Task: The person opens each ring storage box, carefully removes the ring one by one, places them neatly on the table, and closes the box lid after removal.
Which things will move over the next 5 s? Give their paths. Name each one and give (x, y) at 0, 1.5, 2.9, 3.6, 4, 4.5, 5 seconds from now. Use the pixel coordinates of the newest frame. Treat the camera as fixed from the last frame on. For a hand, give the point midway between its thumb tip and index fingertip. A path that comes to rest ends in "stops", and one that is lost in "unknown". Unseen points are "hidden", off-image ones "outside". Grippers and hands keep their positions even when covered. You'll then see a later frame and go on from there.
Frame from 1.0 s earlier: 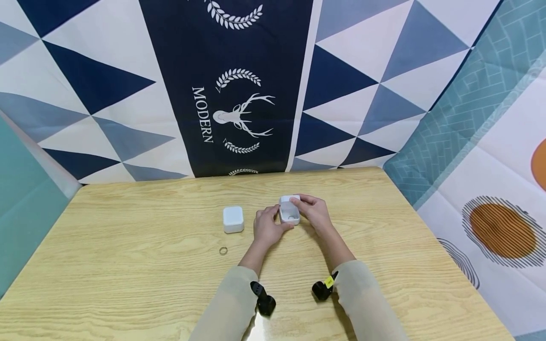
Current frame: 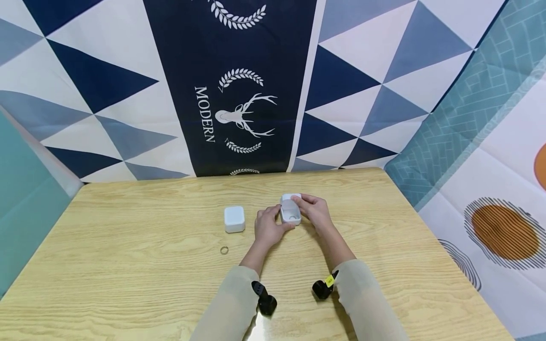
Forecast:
right hand: (303, 196) (304, 195) (309, 197) (311, 205) (309, 209) (305, 212) (302, 214)

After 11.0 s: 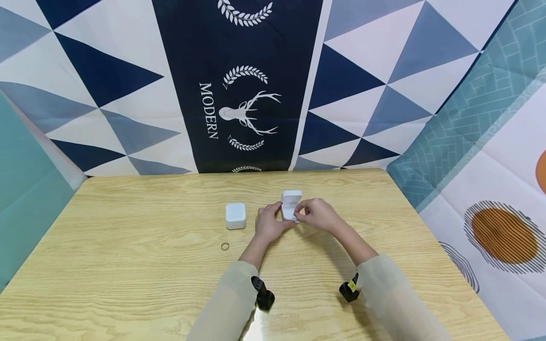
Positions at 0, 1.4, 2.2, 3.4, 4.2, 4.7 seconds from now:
small silver ring: (295, 220) (292, 225) (289, 228) (287, 234) (286, 238) (285, 241)
right hand: (305, 216) (300, 224) (298, 227) (295, 232) (293, 236) (293, 238)

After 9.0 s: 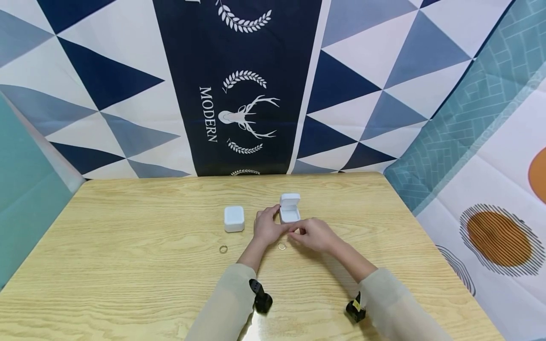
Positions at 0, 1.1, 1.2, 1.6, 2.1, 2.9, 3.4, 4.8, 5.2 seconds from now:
right hand: (298, 235) (311, 217) (312, 214) (313, 207) (316, 199) (312, 192) (308, 190) (301, 192) (300, 194)

